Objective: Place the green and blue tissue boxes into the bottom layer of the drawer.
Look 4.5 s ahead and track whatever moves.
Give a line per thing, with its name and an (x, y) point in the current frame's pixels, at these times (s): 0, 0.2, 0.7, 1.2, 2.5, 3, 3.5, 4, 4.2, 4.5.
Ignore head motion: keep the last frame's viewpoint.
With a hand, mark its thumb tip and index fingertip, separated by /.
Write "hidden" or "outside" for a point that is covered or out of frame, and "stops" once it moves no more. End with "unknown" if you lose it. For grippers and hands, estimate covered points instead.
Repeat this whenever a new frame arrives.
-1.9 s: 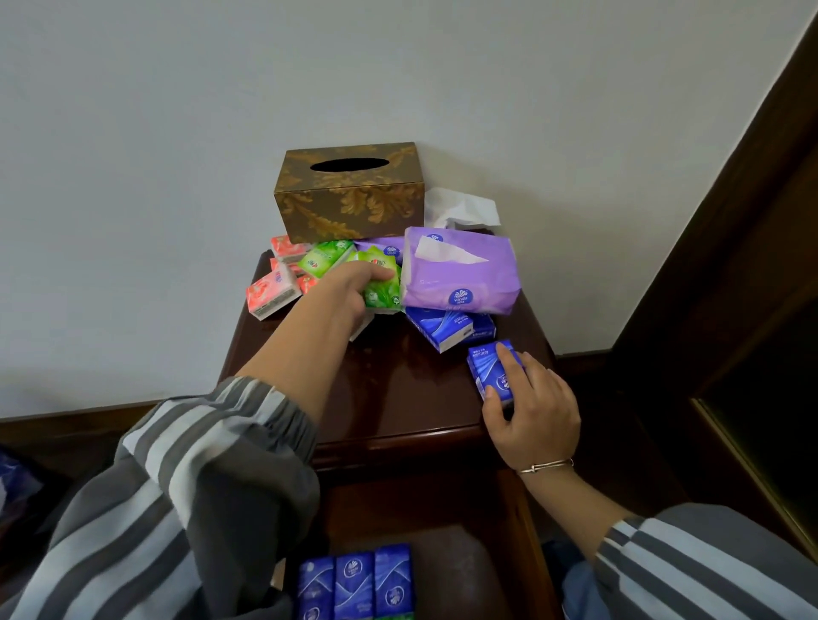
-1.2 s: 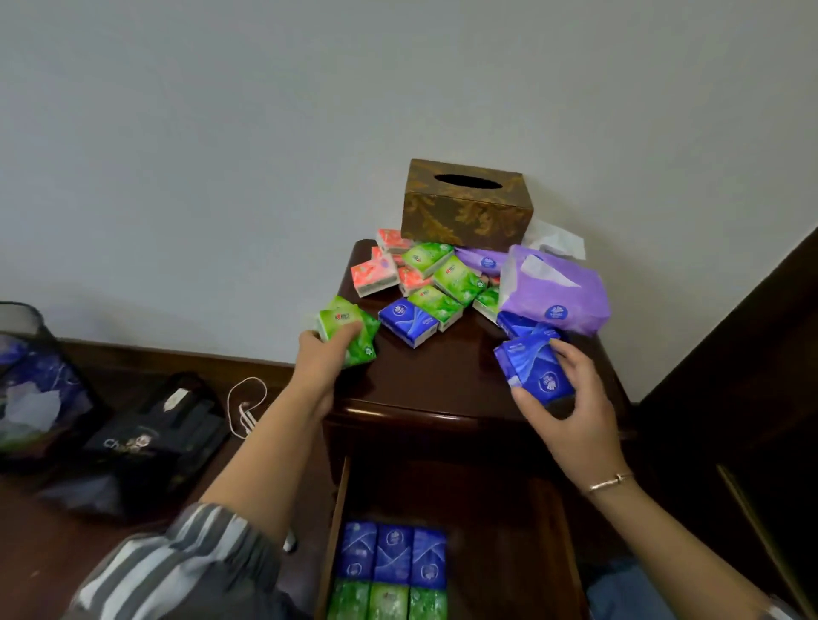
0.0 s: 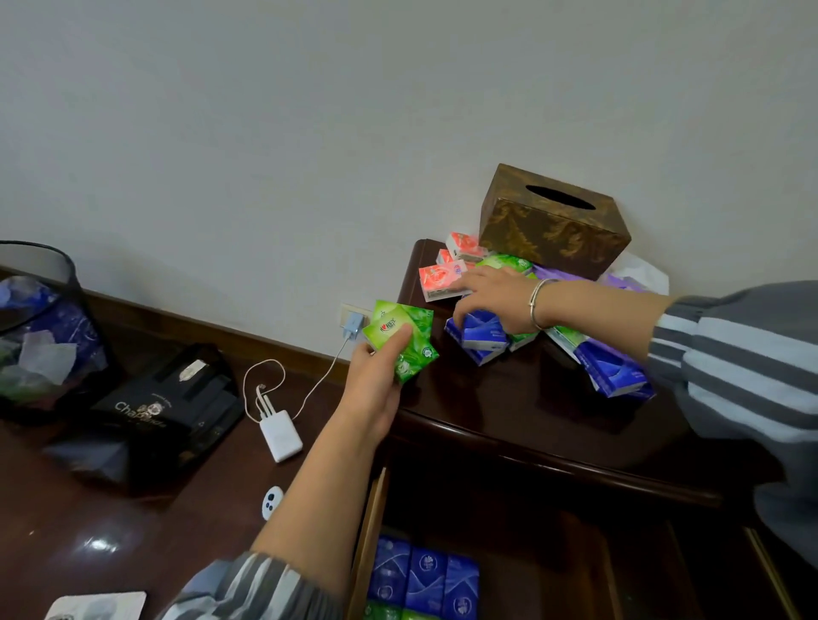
green pocket tissue packs: (401, 337) (404, 338) (405, 337) (404, 343) (426, 558) (419, 558) (415, 556) (469, 610) outside outside
blue pocket tissue pack: (484, 329) (487, 328) (470, 322) (460, 342) (498, 599) (505, 599) (507, 605) (540, 615) stops
blue pocket tissue pack: (473, 346) (473, 346) (473, 346) (452, 356) outside stops
left hand: (411, 330)/(405, 329) (411, 330)/(404, 328) (412, 329)/(403, 327) (411, 337)/(402, 334) (430, 547)/(416, 532) (424, 547)/(410, 530) (421, 543)/(406, 525) (483, 605)/(460, 567) outside/(525, 606) (503, 578)/(480, 545)
right hand: (498, 315)/(454, 320) (496, 306)/(447, 301) (471, 344)/(477, 280) (459, 382)/(478, 321) (495, 611)/(499, 594) (477, 564)/(476, 537) (468, 566)/(468, 539) (507, 561)/(499, 551) (521, 614)/(504, 599) outside/(564, 614)

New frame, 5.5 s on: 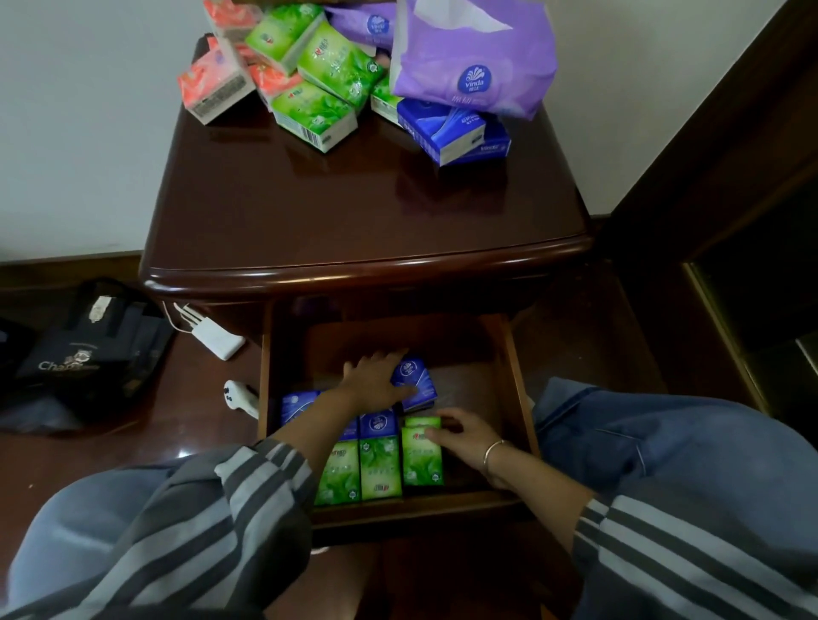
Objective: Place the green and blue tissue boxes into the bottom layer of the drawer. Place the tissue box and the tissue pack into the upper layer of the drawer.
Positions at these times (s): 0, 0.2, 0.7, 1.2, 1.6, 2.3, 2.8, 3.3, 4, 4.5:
blue pocket tissue pack: (414, 382) (416, 390) (413, 405) stops
green pocket tissue packs: (326, 89) (326, 89) (326, 89) (326, 89) (326, 89) (326, 89) (344, 133) (267, 180) (198, 197) (197, 198)
green pocket tissue pack: (284, 33) (284, 33) (284, 33) (284, 33) (284, 33) (284, 33) (284, 33) (284, 33) (288, 19) (310, 57)
left hand: (416, 387)/(403, 343) (413, 382)/(408, 355) (401, 387)/(405, 364) (364, 385)/(374, 360) (187, 222)/(192, 184) (282, 140)/(322, 36) (340, 174)/(326, 82) (297, 222)/(222, 140) (244, 228)/(162, 165) (242, 229)/(162, 165)
right hand: (424, 435)/(428, 419) (430, 430)/(430, 419) (427, 411)/(417, 411) (440, 388)/(431, 383) (511, 208)/(506, 177) (354, 231)/(350, 177) (364, 220)/(366, 185) (385, 211)/(382, 203) (237, 95)/(212, 45) (278, 113)/(255, 70)

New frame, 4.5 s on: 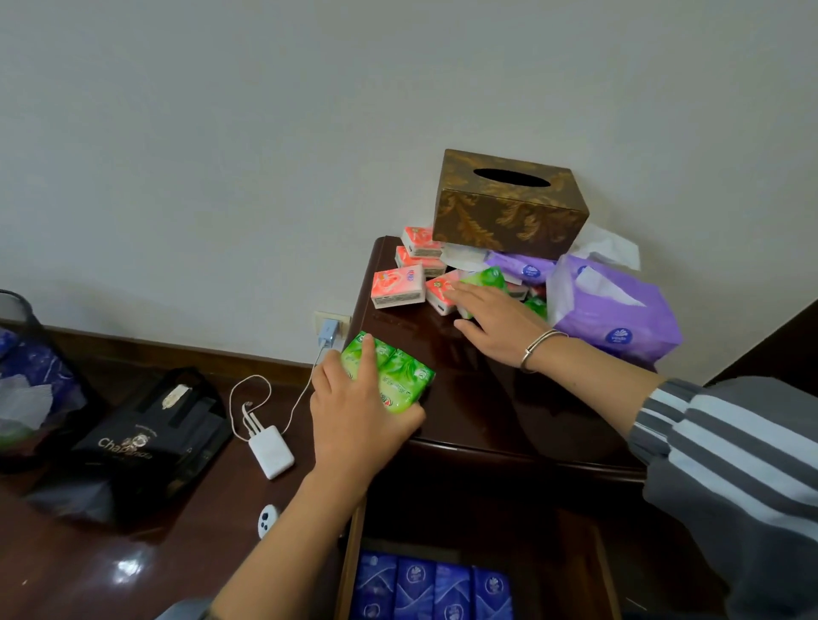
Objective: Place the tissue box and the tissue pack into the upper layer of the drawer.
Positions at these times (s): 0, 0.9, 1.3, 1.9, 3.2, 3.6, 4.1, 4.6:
green pocket tissue packs: (391, 372) (391, 373) (391, 373) (394, 372) (394, 370) (393, 372) (392, 375) (393, 519)
green pocket tissue pack: (484, 284) (464, 349) (469, 359) stops
large purple soft tissue pack: (612, 309) (612, 309) (612, 309) (630, 215) (491, 166) stops
blue pocket tissue packs: (583, 361) (583, 361) (583, 361) (583, 361) (565, 369) (585, 360) (580, 370) (625, 568)
left hand: (417, 403)/(363, 336) (417, 403)/(364, 336) (417, 402)/(364, 335) (417, 404)/(365, 337) (418, 398)/(365, 335) (418, 397)/(364, 334) (416, 402)/(354, 338) (415, 548)/(338, 442)
right hand: (455, 317)/(443, 283) (468, 377)/(472, 336) (628, 358)/(642, 307) (712, 241)/(703, 228) (570, 381)/(581, 366) (586, 369)/(610, 362) (581, 379)/(601, 361) (628, 589)/(625, 561)

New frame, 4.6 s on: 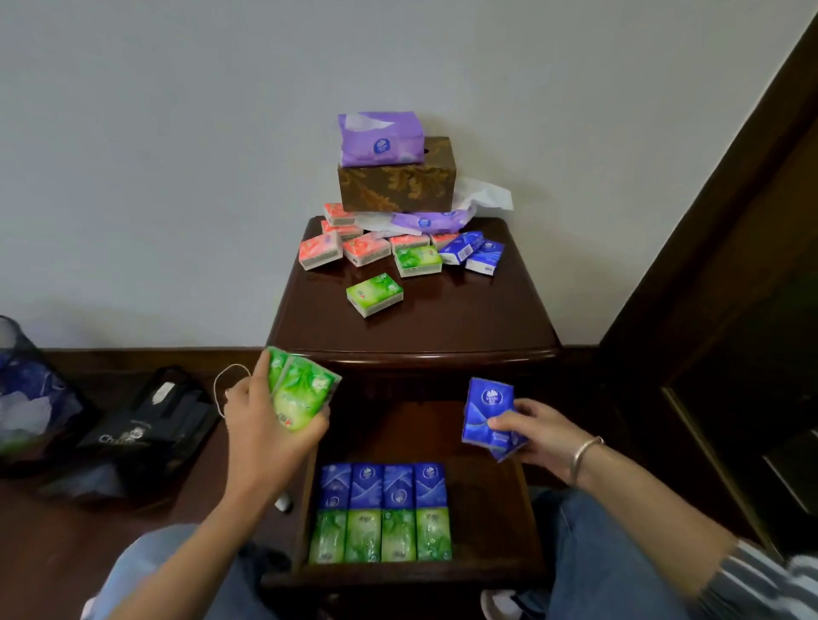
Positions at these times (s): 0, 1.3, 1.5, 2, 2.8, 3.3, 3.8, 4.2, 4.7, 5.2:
green pocket tissue packs: (302, 389) (355, 443) (355, 443) (359, 442) (424, 462) (423, 470) (460, 527) stops
blue pocket tissue packs: (491, 417) (467, 480) (462, 474) (461, 476) hidden hidden (460, 479) stops
left hand: (323, 410)/(263, 351) (373, 471)/(335, 426) (374, 473)/(334, 428) (378, 473)/(339, 428) (412, 461)/(401, 436) (454, 486)/(409, 432) (396, 516)/(380, 485) (391, 529)/(377, 497) (389, 532)/(376, 499) (390, 536)/(377, 500)
right hand: (487, 425)/(490, 412) (475, 476)/(483, 462) (452, 479)/(473, 447) (451, 495)/(458, 486) (428, 468)/(426, 454) (430, 450)/(419, 457) (464, 527)/(474, 516) (470, 528)/(469, 517) (466, 536)/(476, 521) (463, 464)/(477, 462)

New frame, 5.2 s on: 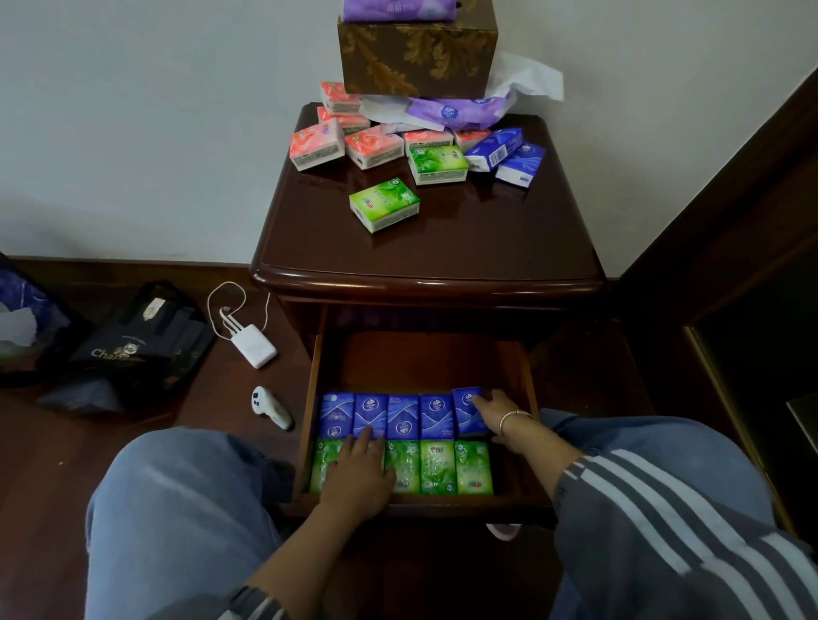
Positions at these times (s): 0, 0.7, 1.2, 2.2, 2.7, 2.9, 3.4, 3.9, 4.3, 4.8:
green pocket tissue pack: (385, 205) (385, 205) (385, 205) (332, 185) (403, 245) (367, 225) (323, 207) stops
green pocket tissue pack: (437, 164) (437, 164) (437, 164) (427, 150) (400, 241) (358, 219) (316, 196) stops
blue pocket tissue packs: (505, 156) (505, 156) (505, 156) (505, 156) (505, 156) (505, 156) (491, 156) (499, 163) (473, 200) (463, 210)
left hand: (394, 464)/(380, 429) (393, 453)/(381, 415) (402, 211)/(364, 167) (329, 179)/(323, 164) (417, 205)/(410, 229) (381, 202)/(366, 207) (335, 185)/(320, 187) stops
right hand: (473, 397)/(486, 394) (466, 414)/(480, 395) (537, 253)/(527, 243) (407, 165)/(441, 136) (428, 224)/(412, 231) (476, 200)/(470, 201) (489, 156)/(517, 150) (502, 137)/(522, 142) (473, 186)/(483, 182) (450, 213)/(409, 174)

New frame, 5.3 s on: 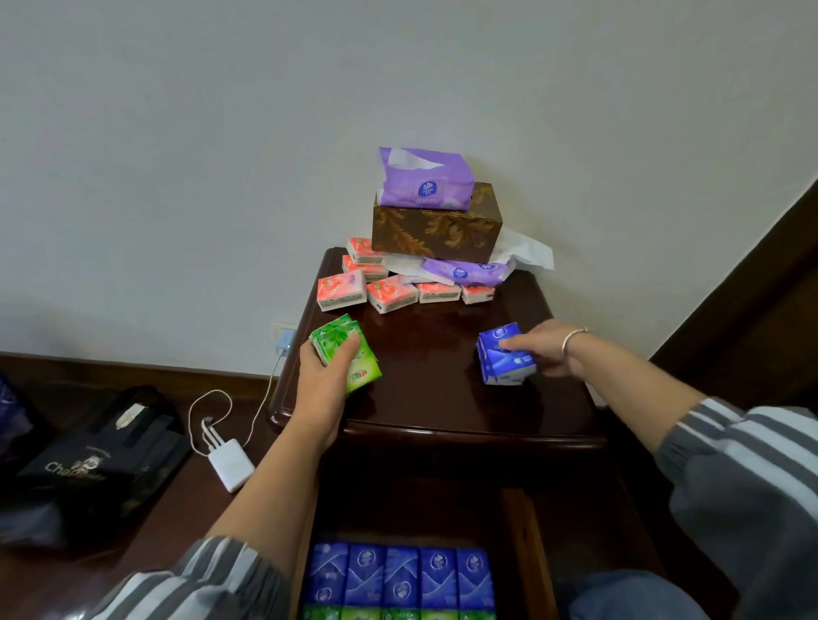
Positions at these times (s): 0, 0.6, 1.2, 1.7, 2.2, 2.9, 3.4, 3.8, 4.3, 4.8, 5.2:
green pocket tissue pack: (346, 353) (347, 357) (384, 507) outside (392, 612) outside outside outside stops
green pocket tissue pack: (343, 345) (342, 348) (389, 492) (391, 611) (390, 602) (524, 619) outside hidden hidden hidden hidden
blue pocket tissue packs: (505, 354) (503, 359) (560, 551) (526, 586) (494, 577) (606, 539) (620, 535) (612, 541) (606, 550) (602, 546) (582, 549)
left hand: (358, 337)/(341, 335) (359, 340)/(335, 337) (397, 495)/(382, 462) (416, 599)/(391, 595) (412, 581)/(376, 558) (538, 603)/(496, 570) outside/(506, 600) outside/(504, 601) outside/(503, 597) outside/(506, 594) (492, 605)/(477, 579)
right hand: (497, 348)/(509, 350) (482, 352)/(497, 348) (542, 548)/(545, 519) (514, 584)/(539, 537) (489, 572)/(505, 530) (595, 525)/(606, 505) (610, 520)/(622, 501) (601, 524)/(614, 508) (595, 532)/(609, 518) (591, 529)/(603, 514) (568, 538)/(581, 519)

